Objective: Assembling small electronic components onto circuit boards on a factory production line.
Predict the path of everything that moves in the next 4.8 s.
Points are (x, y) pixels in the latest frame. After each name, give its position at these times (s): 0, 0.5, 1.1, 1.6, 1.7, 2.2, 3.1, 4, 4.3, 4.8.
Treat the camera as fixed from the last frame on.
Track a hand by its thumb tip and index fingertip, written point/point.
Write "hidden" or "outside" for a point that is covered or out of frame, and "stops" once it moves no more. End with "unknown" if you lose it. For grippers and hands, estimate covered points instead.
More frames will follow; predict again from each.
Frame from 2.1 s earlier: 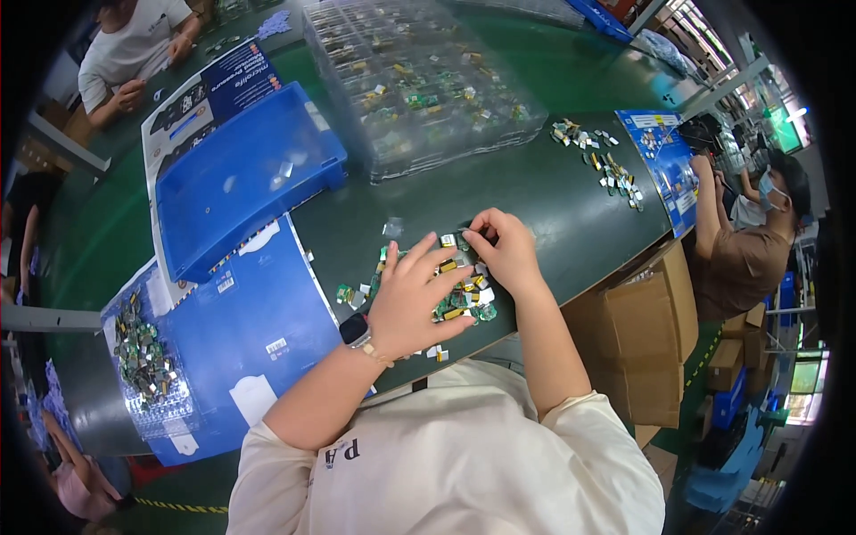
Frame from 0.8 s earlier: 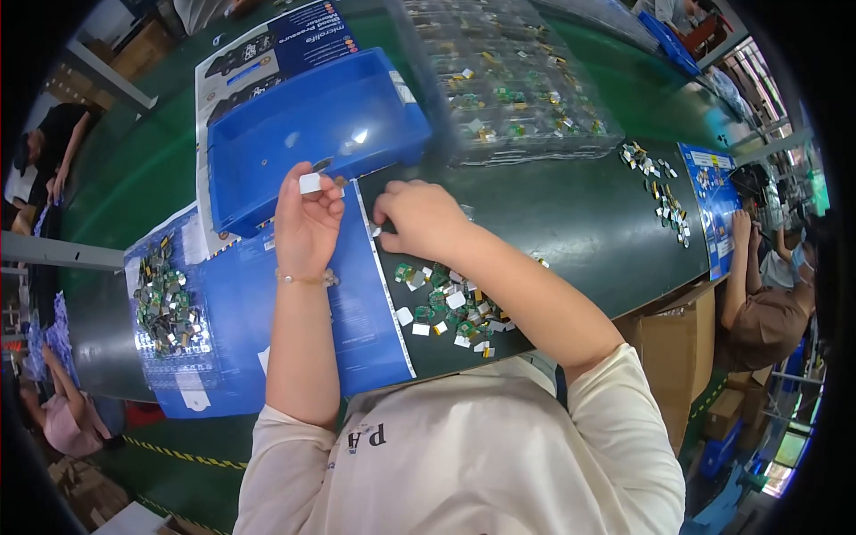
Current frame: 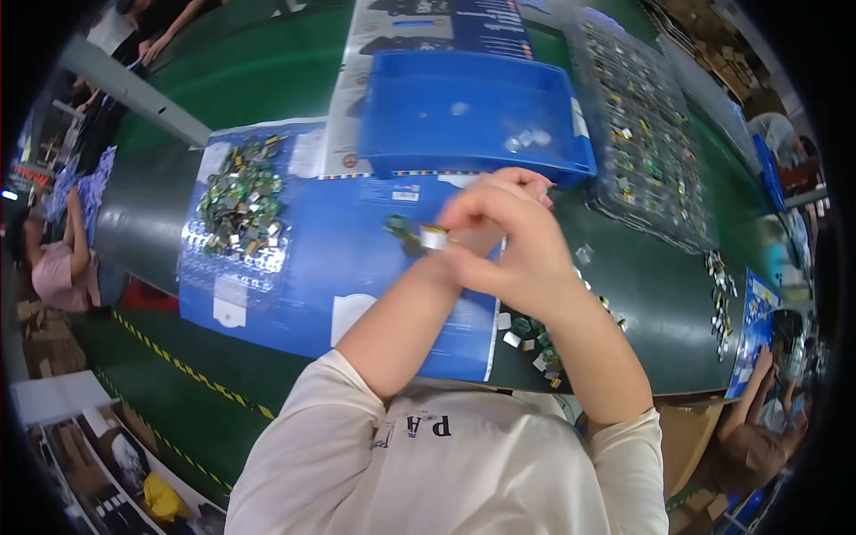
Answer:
small green circuit board with white square module: hidden hidden (540, 215) (582, 223) (591, 230) (576, 241) (577, 231) (580, 249) (580, 244) (577, 255)
left hand: (543, 186)/(548, 186) (535, 173)/(544, 174) (532, 207)/(535, 202) (574, 211)/(572, 211) (576, 218)/(575, 219) (567, 234)/(565, 214) (567, 230)/(568, 227) (577, 237)/(578, 236) (571, 235)/(580, 235) (571, 243)/(582, 248)
right hand: (453, 248)/(456, 220) (426, 316)/(412, 274) (644, 248)/(635, 237) (594, 264)/(599, 242) (597, 269)/(602, 245) (578, 271)/(583, 245) (583, 246)/(591, 238) (573, 200)/(563, 176) (621, 229)/(613, 201) (587, 263)/(584, 254)

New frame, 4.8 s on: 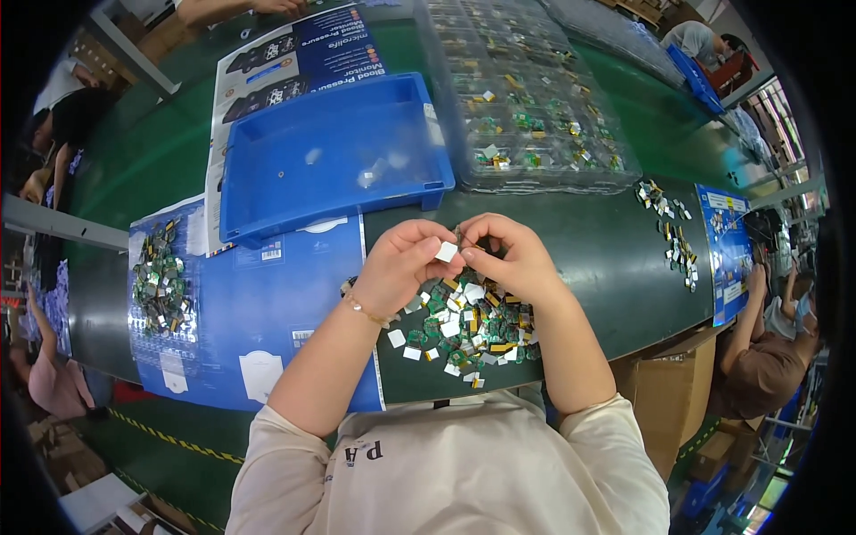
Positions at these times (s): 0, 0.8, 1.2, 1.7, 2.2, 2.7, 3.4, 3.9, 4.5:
small green circuit board with white square module: (449, 249) (443, 233) (445, 233) (460, 239) (460, 250) (458, 244) stops
left hand: (433, 240)/(450, 240) (420, 222)/(436, 221) (418, 219)/(437, 219) (440, 236)/(447, 227) (445, 243)/(453, 236) (438, 235)/(452, 237) (435, 232)/(449, 232) unknown
right hand: (466, 252)/(463, 243) (482, 230)/(481, 219) (474, 242)/(464, 222) (474, 240)/(473, 236) (466, 254)/(472, 249) (462, 248)/(464, 246) (461, 245)/(471, 243) (460, 246)/(475, 244) (459, 247)/(467, 227)

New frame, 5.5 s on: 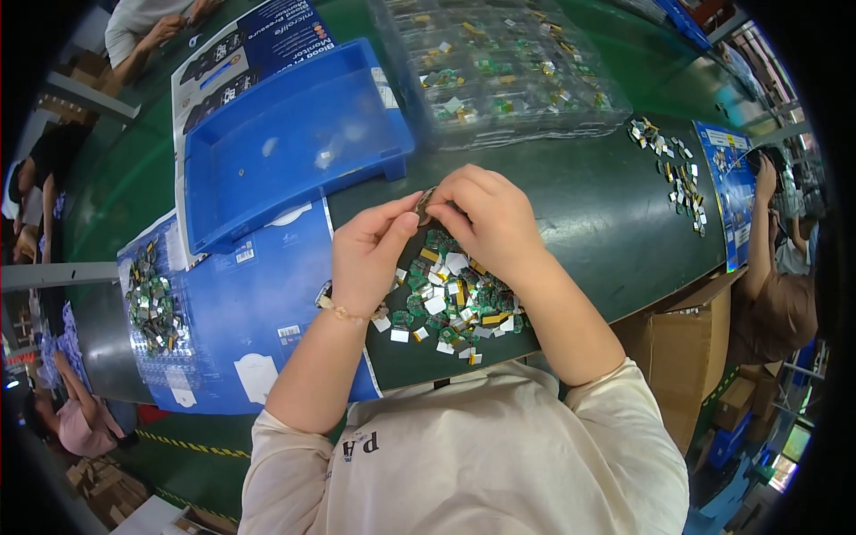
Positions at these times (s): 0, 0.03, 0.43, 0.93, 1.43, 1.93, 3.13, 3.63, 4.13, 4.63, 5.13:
small green circuit board with white square module: (424, 206) (424, 205) (423, 205) (408, 191) (412, 193) (396, 191) (403, 196) stops
small green circuit board with white square module: hidden hidden hidden hidden hidden hidden hidden (381, 269) (398, 227) (427, 197) (416, 208)
left hand: (414, 217)/(417, 196) (413, 218)/(416, 198) (412, 216)/(415, 196) (393, 199)/(401, 184) (398, 201)/(404, 182) (388, 195)/(393, 185) (381, 234)/(372, 211) (367, 266)/(380, 239) (378, 238)/(384, 220) (372, 192)/(386, 188) (404, 212)/(407, 208)
right hand: (439, 209)/(444, 202) (439, 210)/(445, 203) (441, 208)/(445, 204) (446, 206)/(449, 191) (437, 209)/(442, 204) (449, 210)/(452, 193) (456, 182)/(454, 168) (447, 193)/(450, 176) (417, 239)/(414, 224) (431, 194)/(427, 191) (427, 208)/(424, 195)

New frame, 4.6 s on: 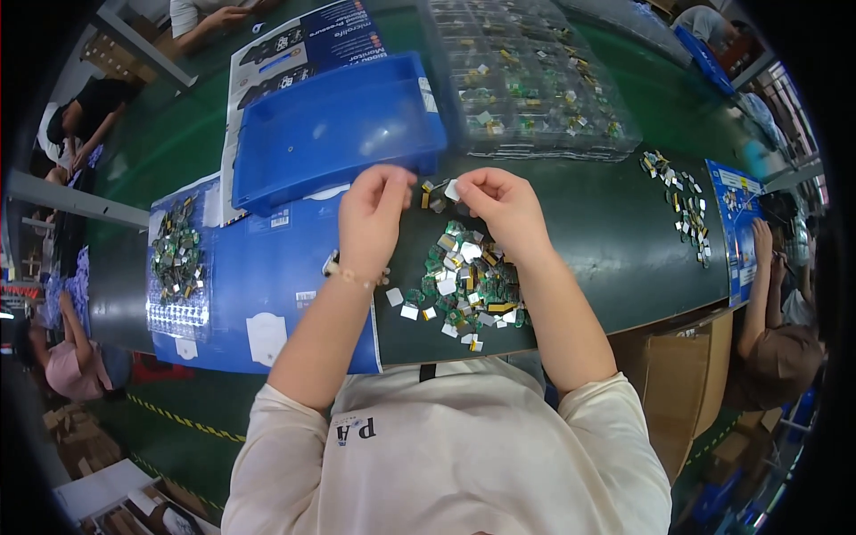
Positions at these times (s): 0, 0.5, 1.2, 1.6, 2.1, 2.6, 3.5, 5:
small green circuit board with white square module: (451, 191) (426, 188) (421, 186) (401, 180) (419, 203) (450, 198) (444, 186) (436, 184)
left hand: (405, 178)/(417, 179) (429, 203)/(432, 200) (428, 206)/(431, 196) (407, 189)/(417, 184) (432, 213)/(441, 210) (435, 217)/(441, 214) (418, 205)/(438, 202) (429, 215)/(437, 211)
right hand: (455, 188)/(452, 186) (450, 200)/(449, 189) (445, 205)/(451, 198) (438, 147)/(440, 142) (458, 195)/(455, 188) (458, 224)/(464, 224) (449, 215)/(467, 212) (451, 215)/(458, 205)

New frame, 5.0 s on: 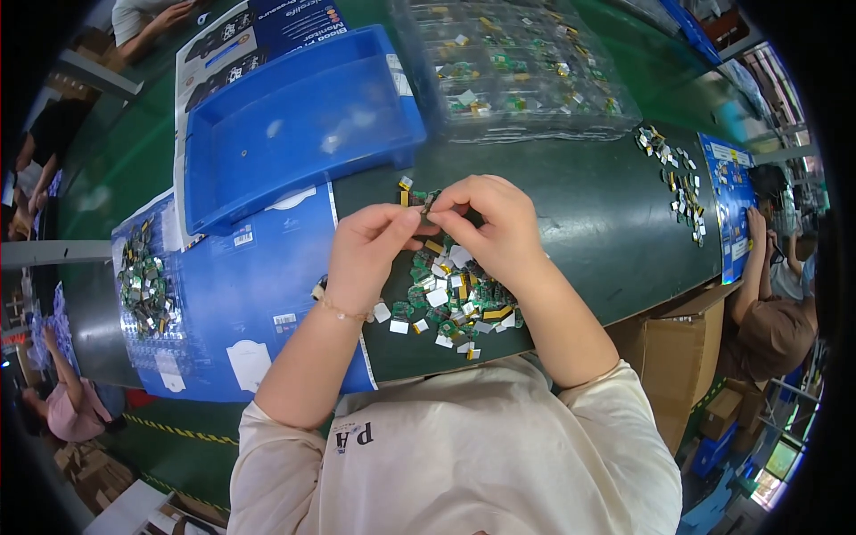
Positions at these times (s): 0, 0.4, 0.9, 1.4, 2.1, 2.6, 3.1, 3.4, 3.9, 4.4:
small green circuit board with white square module: (428, 209) (422, 197) (426, 199) (431, 203) (393, 183) (400, 194) (375, 183) stops
small green circuit board with white square module: hidden hidden hidden hidden hidden hidden (438, 259) (434, 220) (424, 212) (406, 191)
left hand: (412, 217)/(420, 210) (406, 214)/(420, 203) (416, 224)/(423, 205) (423, 228)/(422, 203) (389, 195)/(396, 184) (398, 200)/(406, 199) (383, 193)/(381, 183) (403, 213)/(421, 237) (405, 208)/(414, 204) (394, 195)/(402, 179)
right hand: (437, 217)/(446, 207) (440, 215)/(450, 203) (446, 210)/(457, 201) (448, 212)/(457, 208) (465, 200)/(468, 193) (457, 213)/(465, 194) (441, 255)/(443, 240) (443, 232)/(454, 220) (434, 226)/(446, 218) (429, 235)/(412, 218)

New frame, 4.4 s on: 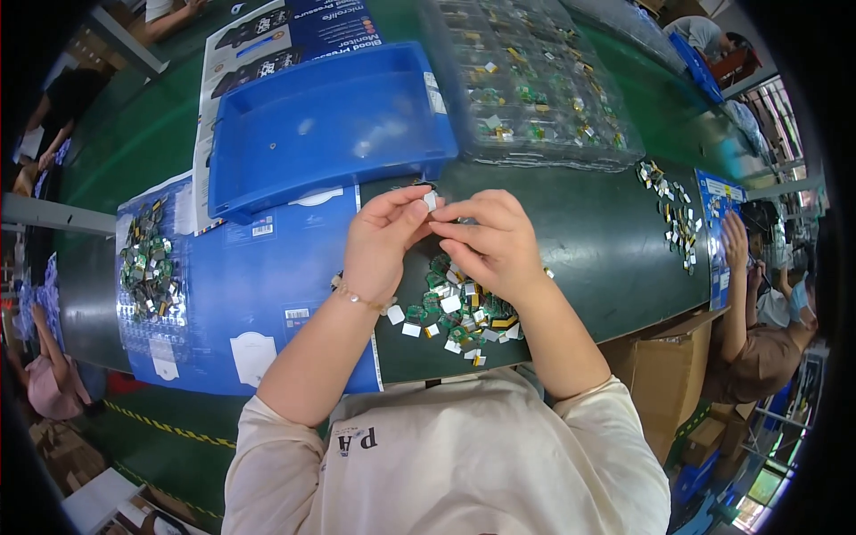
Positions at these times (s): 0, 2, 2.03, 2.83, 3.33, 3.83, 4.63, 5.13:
small green circuit board with white square module: (432, 202) (447, 224) (447, 223) (442, 212) (440, 212) (442, 209) (435, 198) (443, 208)
left hand: (419, 205)/(427, 191) (424, 217)/(436, 207) (424, 218)/(437, 208) (414, 207)/(435, 199) (414, 206)/(432, 200) (428, 217)/(432, 211) (417, 212)/(427, 194) (427, 226)/(431, 204)
right hand: (450, 244)/(438, 227) (451, 231)/(460, 222) (452, 231)/(460, 221) (444, 217)/(461, 212) (444, 218)/(461, 211) (444, 217)/(461, 208) (453, 214)/(461, 204) (456, 215)/(463, 209)

